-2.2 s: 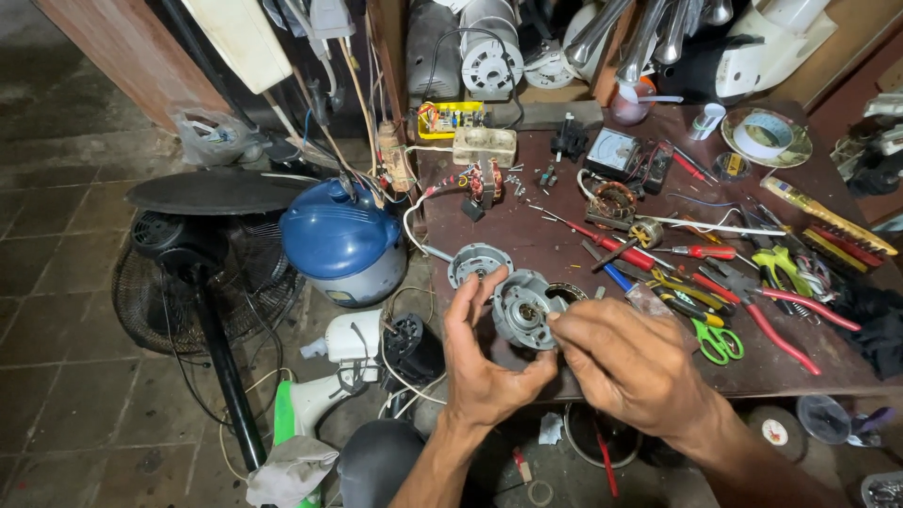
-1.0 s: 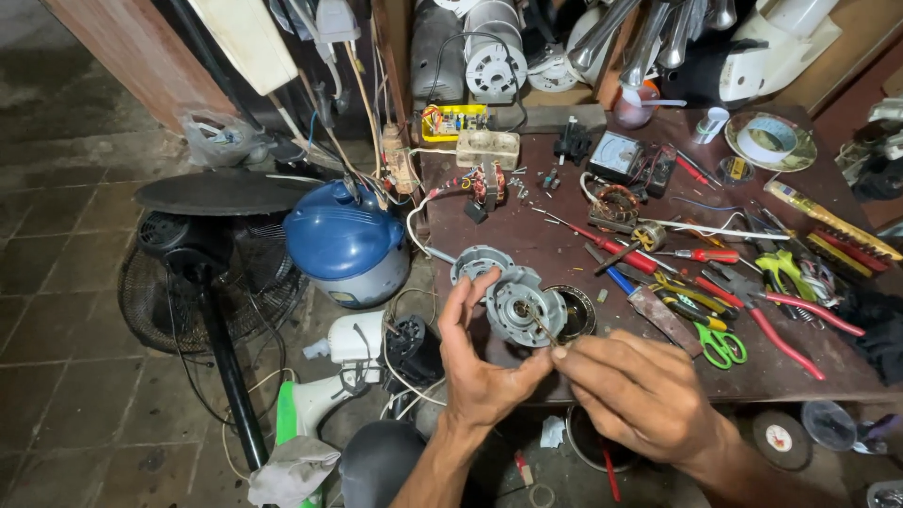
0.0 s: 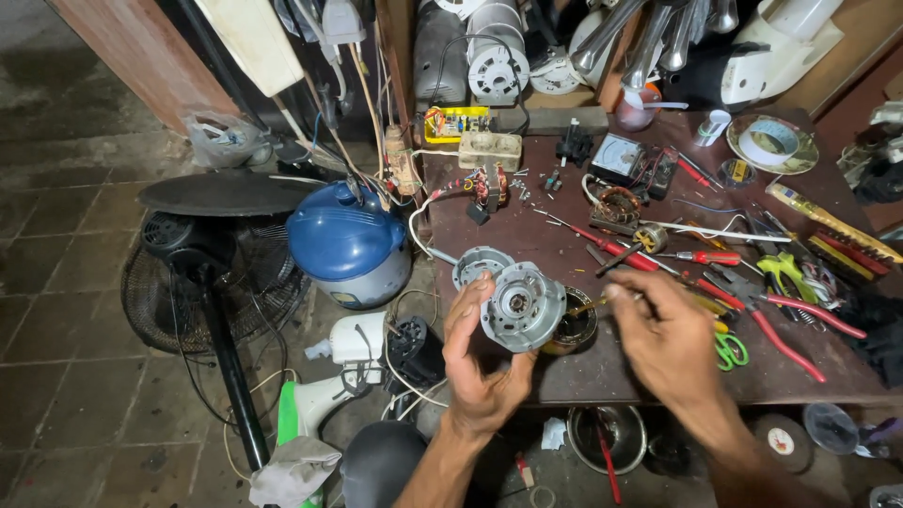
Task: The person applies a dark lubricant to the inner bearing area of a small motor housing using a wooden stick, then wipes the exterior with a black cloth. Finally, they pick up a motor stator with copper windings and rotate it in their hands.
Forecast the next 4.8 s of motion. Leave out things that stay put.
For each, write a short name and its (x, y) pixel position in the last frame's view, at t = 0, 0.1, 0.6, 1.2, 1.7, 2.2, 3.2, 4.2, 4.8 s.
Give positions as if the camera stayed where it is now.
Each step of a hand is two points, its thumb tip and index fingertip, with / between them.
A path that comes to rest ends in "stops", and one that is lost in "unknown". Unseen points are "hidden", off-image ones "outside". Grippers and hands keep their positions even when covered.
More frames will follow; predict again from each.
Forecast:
round gray metal motor end cover: (522, 306) (523, 306) (520, 299) (541, 307) (547, 312) (552, 316) (557, 323) (511, 329) (519, 332)
thin wooden stick: (587, 306) (581, 308) (602, 300) (592, 289) (578, 294) (576, 302) (582, 304) (572, 308) (604, 291)
left hand: (534, 330)/(473, 308) (532, 331)/(476, 309) (528, 319)/(471, 283) (551, 335)/(498, 279) (552, 343)/(510, 282) (557, 350)/(518, 293) (556, 360)/(517, 289) (484, 361)/(476, 274) (492, 365)/(496, 285)
right hand: (611, 300)/(610, 280) (595, 299)/(592, 284) (645, 279)/(642, 272) (637, 261)/(632, 253) (619, 269)/(611, 257) (617, 279)/(607, 276) (619, 291)/(600, 304) (591, 297)/(585, 284) (647, 270)/(642, 264)

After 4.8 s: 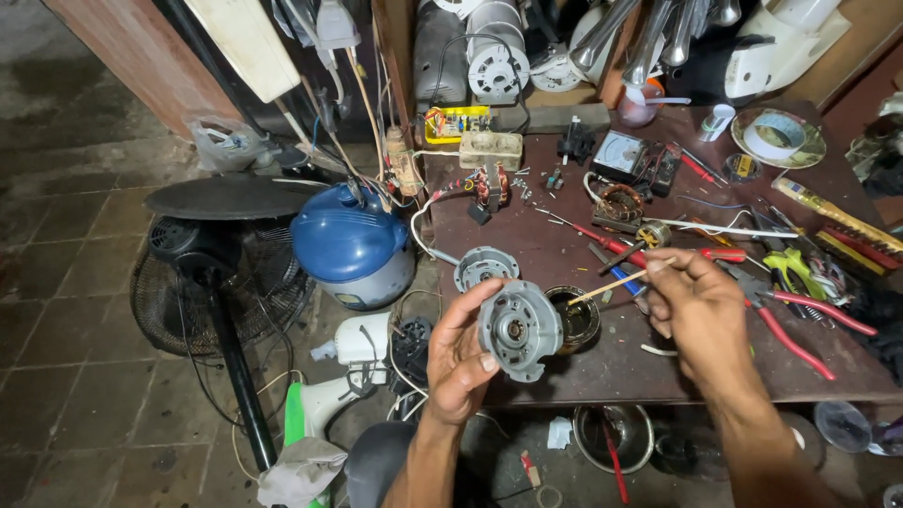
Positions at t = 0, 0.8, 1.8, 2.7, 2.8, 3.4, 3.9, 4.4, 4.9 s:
round gray metal motor end cover: (519, 330) (537, 329) (508, 327) (433, 264) (432, 265) (463, 265) (486, 262) stops
gray motor housing with protruding rod: (485, 270) (485, 270) (485, 270) (488, 275) (480, 273) (591, 206) (606, 307) (527, 325) (506, 307)
thin wooden stick: (607, 288) (577, 312) (594, 311) hidden hidden (587, 312) (592, 308) (596, 304) (588, 308)
left hand: (493, 363)/(496, 283) (509, 360)/(511, 288) (498, 372)/(485, 278) (458, 292)/(400, 251) (456, 295)/(397, 254) (485, 287)/(430, 241) (477, 293)/(464, 259) (491, 324)/(493, 281) (477, 311)/(473, 277)
right hand: (649, 266)/(645, 260) (625, 280)/(616, 270) (629, 283)/(625, 256) (494, 314)/(499, 235) (478, 319)/(482, 229) (576, 261)/(606, 164) (579, 365)/(620, 243) (621, 295)/(648, 269) (614, 275)/(614, 273)

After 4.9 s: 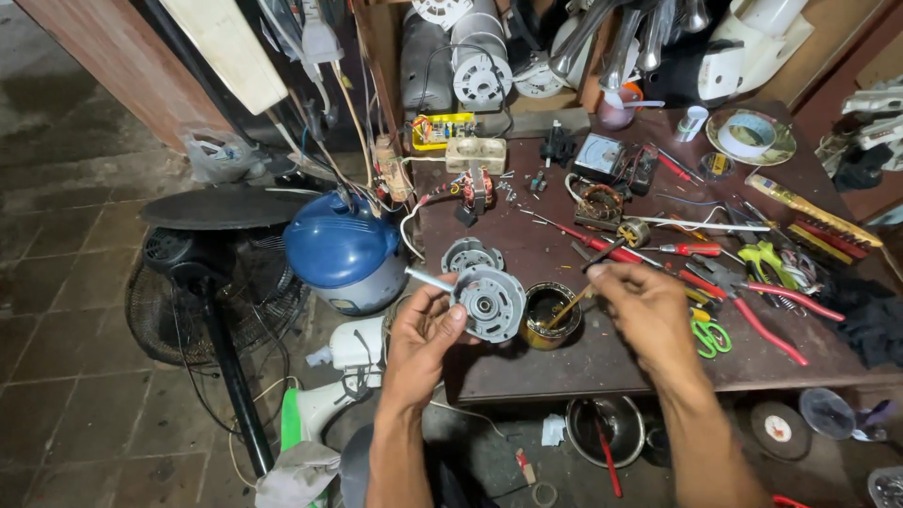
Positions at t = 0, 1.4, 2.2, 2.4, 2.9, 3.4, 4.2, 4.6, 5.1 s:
gray motor housing with protruding rod: (488, 303) (522, 317) (500, 300) (501, 301) (508, 295) (523, 300) (520, 304) (499, 309) (504, 305)
thin wooden stick: (570, 305) (555, 300) (558, 305) (563, 301) (581, 292) (575, 281) (563, 283) (557, 298) (588, 285)
left hand: (461, 309)/(458, 277) (495, 329)/(490, 289) (484, 317)/(471, 274) (486, 319)/(473, 276) (490, 317)/(474, 276) (499, 316)/(490, 280) (491, 320)/(491, 285) (466, 309)/(476, 291) (490, 319)/(480, 284)
right hand: (593, 272)/(594, 270) (590, 265)/(584, 264) (576, 282)/(573, 277) (586, 276)/(579, 269) (622, 262)/(619, 264) (624, 248)/(621, 243) (611, 252)/(611, 245) (568, 285)/(563, 274) (630, 261)/(626, 257)

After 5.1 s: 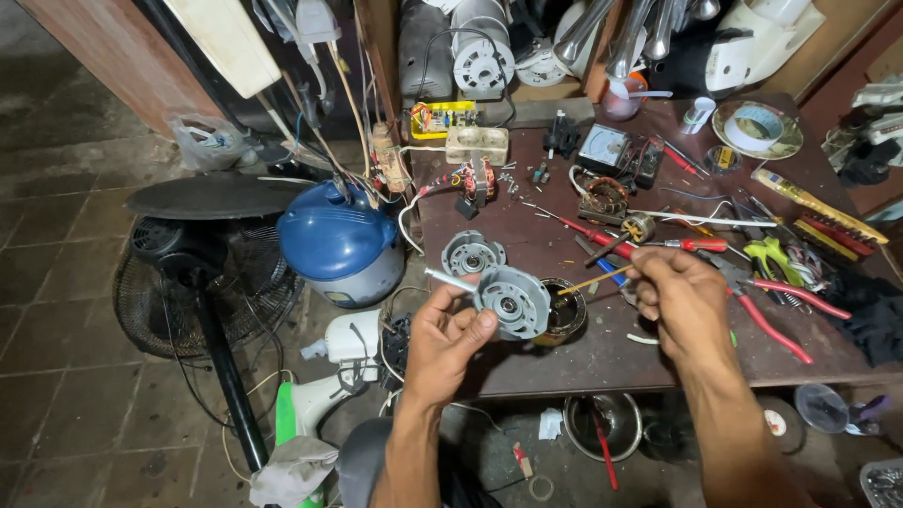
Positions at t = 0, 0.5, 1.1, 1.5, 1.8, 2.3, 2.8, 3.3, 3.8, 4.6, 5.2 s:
gray motor housing with protruding rod: (511, 303) (531, 308) (523, 306) (508, 292) (507, 289) (521, 291) (524, 294) (517, 285) (512, 281) (527, 287) (523, 288)
thin wooden stick: (593, 281) (564, 289) (562, 296) (565, 298) (578, 287) (596, 277) (556, 284) (600, 276) (581, 290) (578, 272) (595, 269)
left hand: (493, 316)/(483, 279) (512, 326)/(500, 285) (509, 323)/(493, 280) (503, 316)/(477, 269) (506, 314)/(478, 264) (525, 323)/(492, 276) (527, 326)/(496, 279) (516, 324)/(489, 273) (518, 318)/(483, 273) (534, 326)/(499, 278) (522, 321)/(491, 270)
right hand: (638, 257)/(633, 252) (610, 256)/(609, 248) (601, 284)/(600, 279) (587, 280)/(582, 271) (616, 265)/(612, 257) (647, 249)/(644, 245) (594, 260)/(593, 255) (646, 256)/(643, 249) (618, 268)/(614, 258) (625, 241)/(624, 234) (652, 245)/(655, 233)

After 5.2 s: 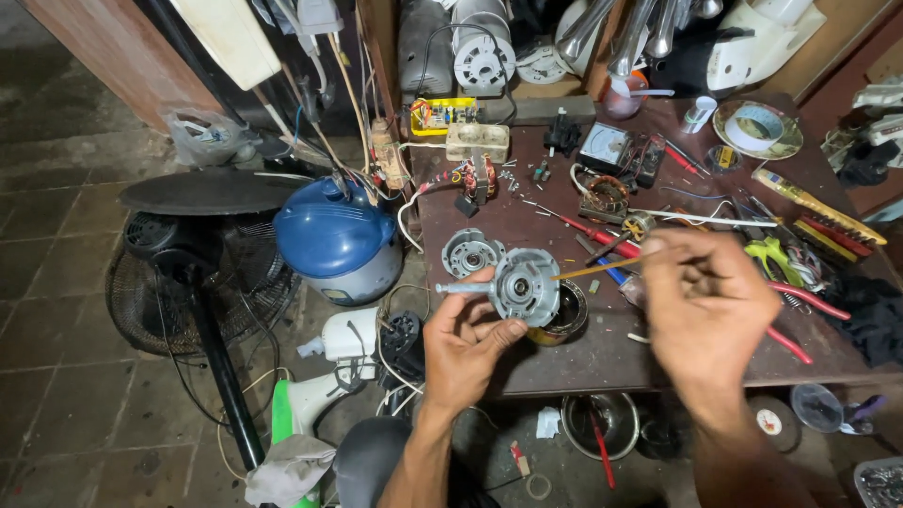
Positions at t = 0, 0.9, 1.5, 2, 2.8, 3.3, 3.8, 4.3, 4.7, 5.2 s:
gray motor housing with protruding rod: (525, 286) (506, 276) (537, 302) (536, 303) (540, 301) (537, 300) (532, 300) (526, 291) (510, 284) (529, 307)
thin wooden stick: (598, 268) (594, 285) (568, 285) (558, 289) (567, 284) (581, 289) (576, 295) (576, 301) stops
left hand: (524, 320)/(492, 268) (479, 301)/(472, 266) (495, 309)/(504, 292) (490, 308)/(505, 293) (508, 319)/(508, 283) (503, 319)/(503, 281) (504, 321)/(496, 279) (513, 327)/(490, 280) (498, 323)/(472, 271) (509, 355)/(491, 282)
right hand: (656, 243)/(659, 232) (644, 260)/(641, 253) (615, 249)/(612, 241) (599, 265)/(589, 260) (605, 252)/(607, 250) (600, 282)/(599, 277) (595, 297)/(596, 293) (634, 292)/(644, 290) (599, 300)/(597, 290) (555, 389)/(574, 344)

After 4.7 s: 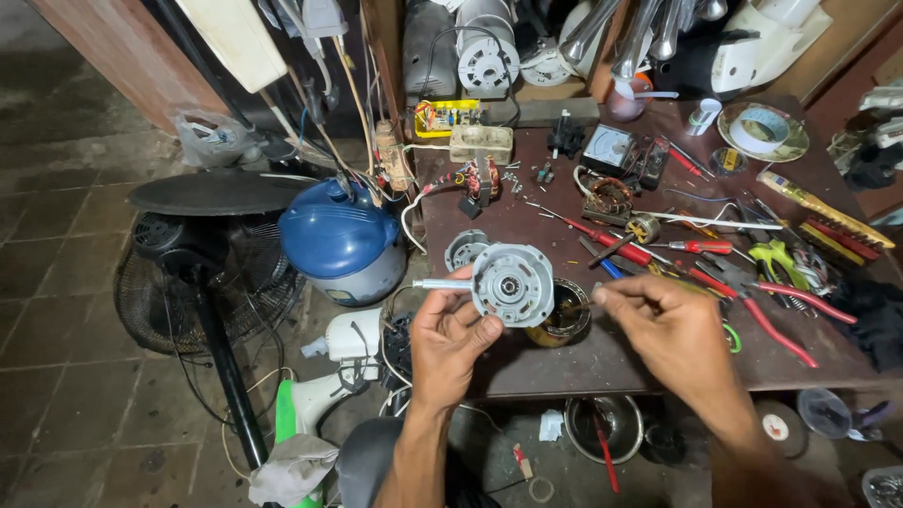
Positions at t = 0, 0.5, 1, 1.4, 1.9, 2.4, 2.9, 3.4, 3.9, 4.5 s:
gray motor housing with protruding rod: (512, 285) (532, 308) (525, 332) (453, 300) (470, 292) (502, 304) (527, 307) (503, 303) (541, 318) (552, 342)
thin wooden stick: (578, 306) (580, 309) (582, 311) (583, 314) (596, 310) (600, 452) hidden hidden hidden hidden
small open jar of dark lubricant: (562, 313) (562, 313) (562, 313) (562, 313) (605, 315) (600, 455) (566, 429) (544, 413) hidden hidden
black cloth: (872, 319) (872, 319) (872, 319) (872, 319) (872, 319) (872, 319) (872, 319) (872, 319) (895, 313) (605, 342)
left hand: (500, 324)/(475, 272) (511, 356)/(493, 283) (513, 405)/(495, 284) (456, 351)/(425, 265) (478, 349)/(431, 268) (518, 359)/(466, 277) (547, 356)/(486, 270) (524, 347)/(462, 270) (557, 367)/(508, 275) (580, 390)/(536, 299)
right hand: (602, 302)/(600, 291) (556, 390)/(575, 345) (536, 399)/(569, 299) (619, 375)/(675, 305) (545, 342)/(636, 268) (563, 490)/(623, 417) (516, 439)/(550, 412) (555, 505)/(555, 506) outside (622, 377)/(600, 345)

